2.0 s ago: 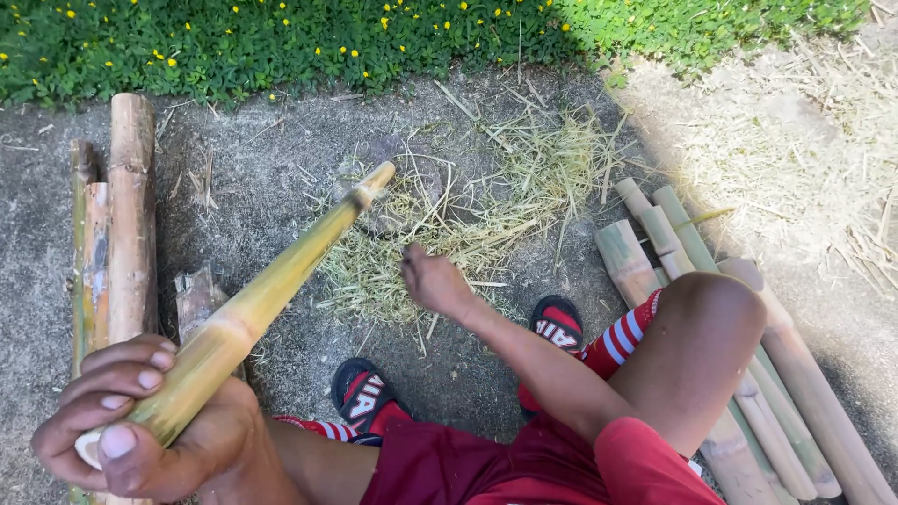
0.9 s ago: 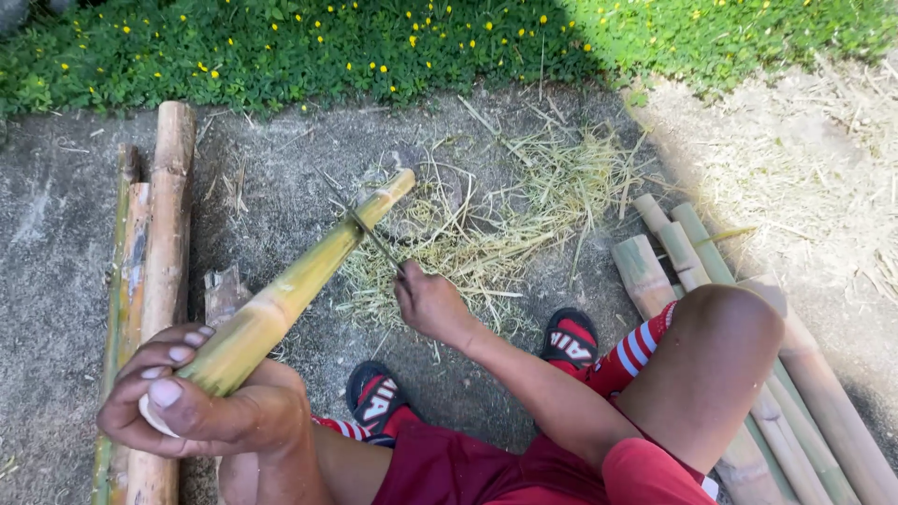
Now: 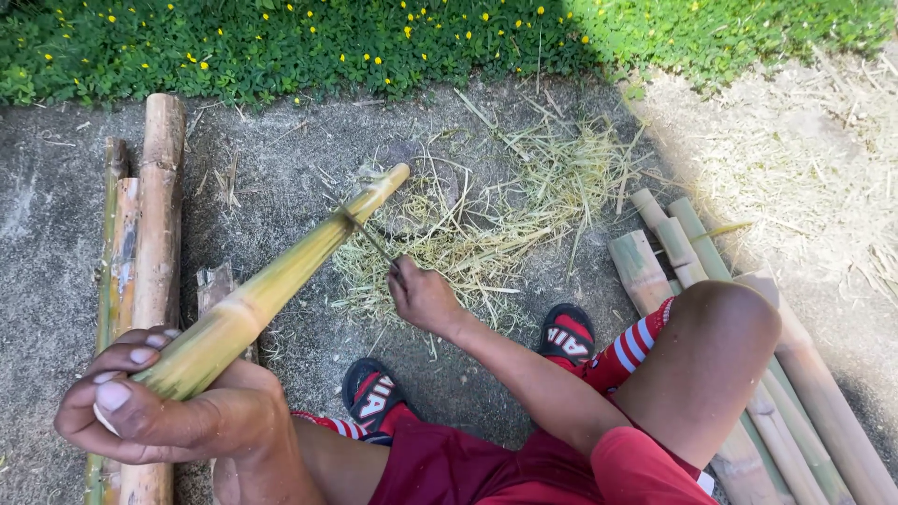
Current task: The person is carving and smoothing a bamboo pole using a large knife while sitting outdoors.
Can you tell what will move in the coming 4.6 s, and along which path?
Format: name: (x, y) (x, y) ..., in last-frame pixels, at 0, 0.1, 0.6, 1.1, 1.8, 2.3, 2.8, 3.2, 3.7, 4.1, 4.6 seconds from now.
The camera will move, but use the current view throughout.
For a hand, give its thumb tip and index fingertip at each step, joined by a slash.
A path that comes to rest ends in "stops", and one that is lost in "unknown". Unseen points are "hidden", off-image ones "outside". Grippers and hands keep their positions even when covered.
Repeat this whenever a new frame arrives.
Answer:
yellow-green bamboo pole: (275, 285) (265, 276) (272, 294) (277, 283) (272, 278) (265, 283) (268, 279) (262, 281) (212, 270) (208, 258) (309, 276)
large knife: (359, 227) (351, 213) (381, 226) (384, 209) (285, 264) (215, 298) (247, 288) (300, 258) (423, 232) (456, 220) (365, 251)
left hand: (91, 386)/(117, 379) (85, 390)/(114, 377) (113, 402)/(132, 391) (108, 396)/(129, 379) (102, 392)/(132, 384) (95, 391)/(127, 383) (85, 389)/(108, 385) (81, 384)/(110, 379) outside/(4, 362) (5, 373)/outside (223, 408)/(193, 387)
right hand: (393, 279)/(396, 280) (392, 270)/(394, 273) (410, 267)/(411, 271) (408, 260)/(411, 269) (355, 327)/(358, 310) (342, 346)/(347, 329) (346, 322)/(351, 308) (373, 295)/(377, 287) (458, 298)/(462, 287) (473, 287)/(477, 265) (415, 321)/(409, 282)

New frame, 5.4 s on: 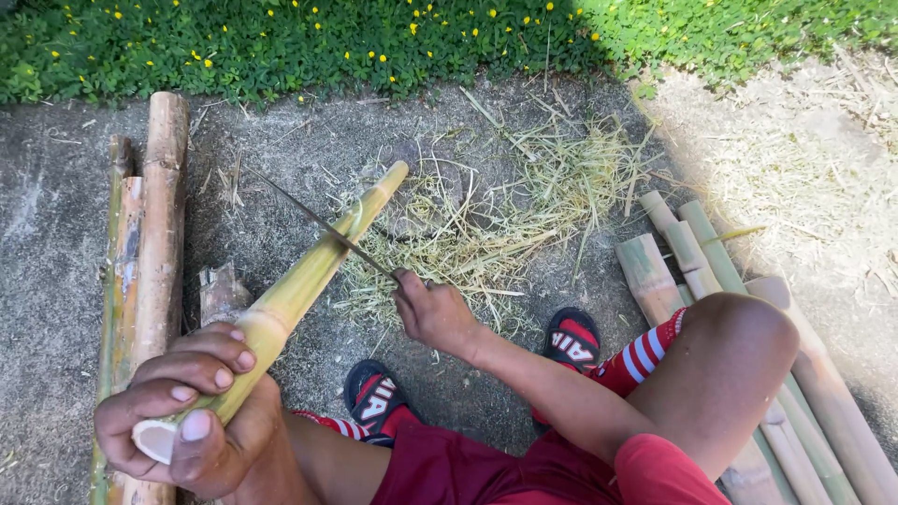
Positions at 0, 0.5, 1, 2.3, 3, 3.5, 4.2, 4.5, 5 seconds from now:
yellow-green bamboo pole: (297, 288) (301, 284) (293, 288) (307, 289) (296, 281) (297, 276) (305, 279) (315, 277) (315, 284)
large knife: (337, 236) (376, 219) (342, 253) (371, 226) (313, 254) (269, 284) (409, 203) (277, 293) (323, 279)
left hand: (193, 406)/(178, 392) (199, 423)/(184, 408) (187, 409)/(175, 395) (224, 413)/(198, 391) (207, 402)/(197, 384) (225, 416)/(208, 388) (235, 416)/(215, 388) (258, 430)/(244, 399) (269, 447)/(251, 419)
right hand: (395, 291)/(396, 272) (417, 271)/(416, 259) (395, 306)/(394, 290) (417, 282)/(419, 264) (395, 306)/(393, 284) (386, 332)/(386, 308) (435, 257)/(435, 252) (400, 325)/(400, 308) (404, 331)/(402, 309)

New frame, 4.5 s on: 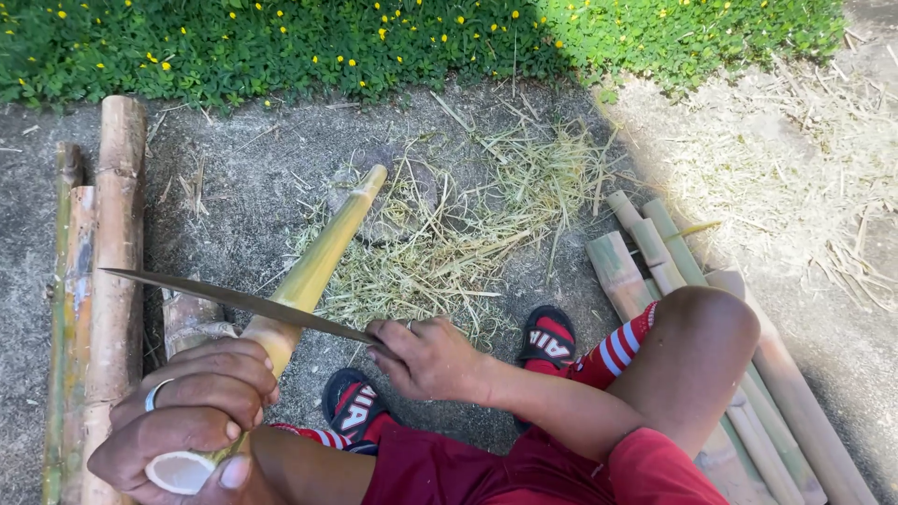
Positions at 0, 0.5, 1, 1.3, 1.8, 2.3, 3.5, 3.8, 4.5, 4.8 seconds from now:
yellow-green bamboo pole: (300, 286) (301, 293) (295, 299) (298, 301) (297, 291) (278, 294) (281, 297) (272, 297) (265, 293) (260, 300)
large knife: (253, 304) (301, 289) (312, 282) (369, 226) (393, 205) (324, 256) (370, 217) (240, 304) (348, 219) (312, 257)
left hand: (242, 446)/(226, 414) (255, 464)/(234, 435) (241, 460)/(225, 430) (244, 455)/(221, 428) (236, 461)/(217, 430) (194, 417)/(182, 407) (170, 416)/(159, 401) (146, 443)/(133, 406) (132, 435)/(131, 405) (123, 443)/(114, 409)
right hand: (381, 334)/(381, 317) (385, 341)/(384, 318) (382, 327)/(381, 314) (406, 274)/(409, 274) (420, 256)/(418, 252) (376, 307)/(379, 299) (405, 268)/(404, 267) (349, 369)/(351, 344) (388, 269)/(389, 269) (364, 317)/(368, 303)

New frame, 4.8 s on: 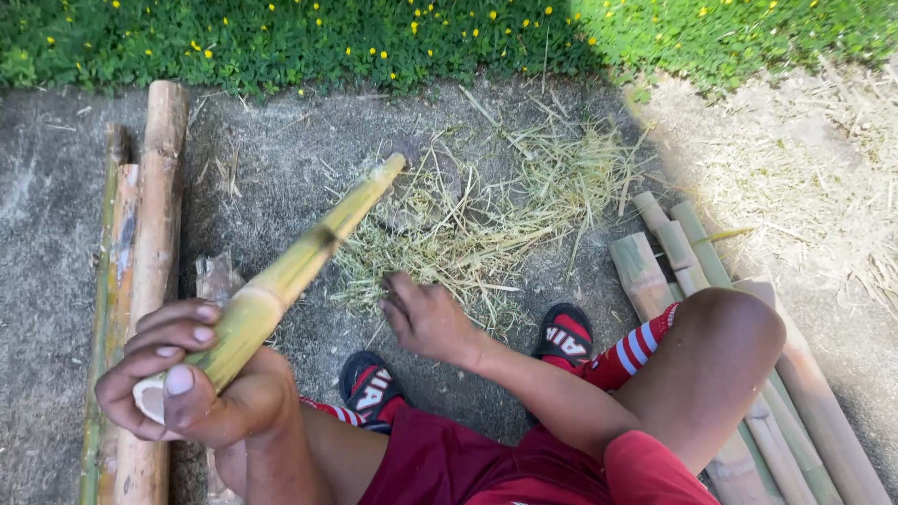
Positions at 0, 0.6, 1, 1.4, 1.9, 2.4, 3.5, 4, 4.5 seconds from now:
yellow-green bamboo pole: (288, 276) (285, 275) (281, 273) (281, 282) (280, 275) (277, 272) (186, 266) (178, 226) (281, 273)
large knife: (337, 243) (238, 284) (243, 269) (242, 289) (248, 277) (252, 273) (446, 210) (450, 233) (274, 286)
left hand: (161, 397)/(153, 368) (163, 395)/(156, 373) (147, 380)/(145, 367) (149, 380)/(148, 367) (143, 392)/(139, 372) (130, 370)/(129, 375) outside/(18, 321) (75, 282)/outside (162, 350)/(165, 348)
right hand: (384, 303)/(388, 290) (364, 338)/(365, 317) (360, 339)/(363, 321) (365, 333)/(367, 317) (363, 330)/(364, 315) (359, 317)/(363, 307) (465, 260)/(471, 251) (468, 282)/(471, 274) (367, 334)/(371, 316)

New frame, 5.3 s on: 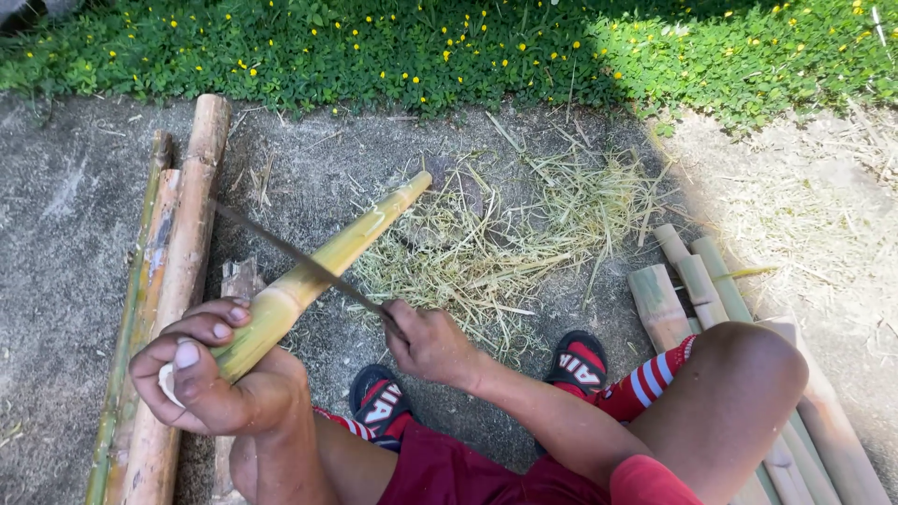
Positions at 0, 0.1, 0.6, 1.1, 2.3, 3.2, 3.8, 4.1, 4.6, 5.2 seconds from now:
yellow-green bamboo pole: (307, 279) (307, 272) (296, 272) (298, 272) (305, 273) (304, 273) (301, 277) (300, 282) (462, 306) (450, 296)
large knife: (312, 265) (340, 262) (418, 214) (387, 226) (422, 212) (421, 214) (401, 217) (431, 219) (502, 223) (477, 247)
left hand: (177, 343)/(185, 344) (181, 341)/(185, 344) (164, 347)/(177, 347) (153, 347)/(156, 340) (166, 358)/(169, 344) (160, 353)/(166, 346) (157, 346)/(171, 347) (170, 354)/(182, 352) outside/(529, 475) (432, 228)/(421, 207)
right hand: (396, 314)/(390, 309) (401, 301)/(397, 296) (446, 273)/(437, 269) (430, 281)/(424, 280) (454, 269)/(449, 264) (452, 265)/(451, 259) (442, 274)/(438, 272) (460, 281)/(457, 275) (474, 286)/(479, 281) (457, 330)/(467, 300)

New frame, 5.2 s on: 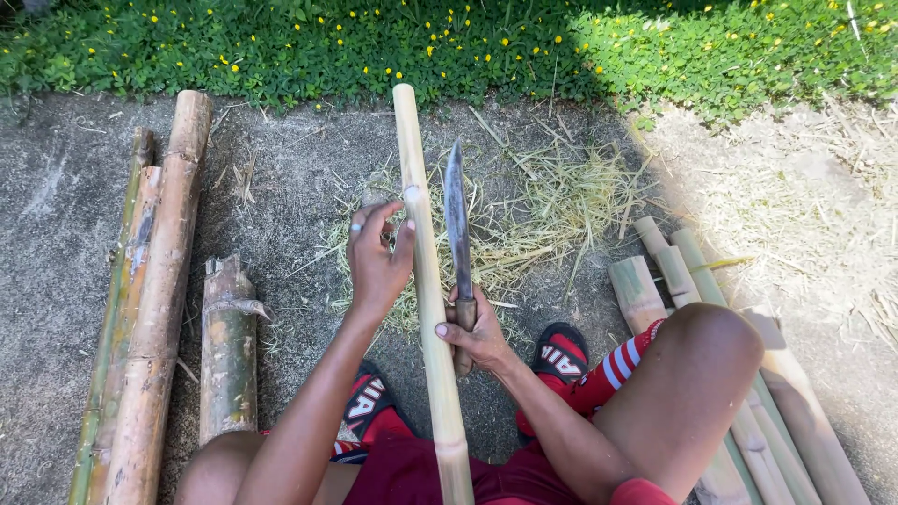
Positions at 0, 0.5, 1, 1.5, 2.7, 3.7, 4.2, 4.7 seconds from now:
yellow-green bamboo pole: (431, 295) (424, 278) (418, 281) (185, 265) (230, 310) (244, 301) stops
large knife: (457, 245) (453, 243) (441, 245) (468, 218) (393, 236) (377, 235) (419, 233) (426, 236)
left hand: (411, 227)/(401, 206) (403, 170)/(398, 152) (394, 200)/(370, 186) (217, 224)/(195, 237) (247, 273)/(228, 283) (263, 261)/(246, 272) (261, 265)/(248, 282) (262, 254)/(252, 276)
right hand: (439, 328)/(448, 298) (443, 342)/(453, 307) (439, 348)/(446, 312) (468, 276)/(477, 266) (426, 268)/(425, 269) (429, 276)/(431, 280) (444, 264)/(443, 262) (448, 260)/(448, 261)

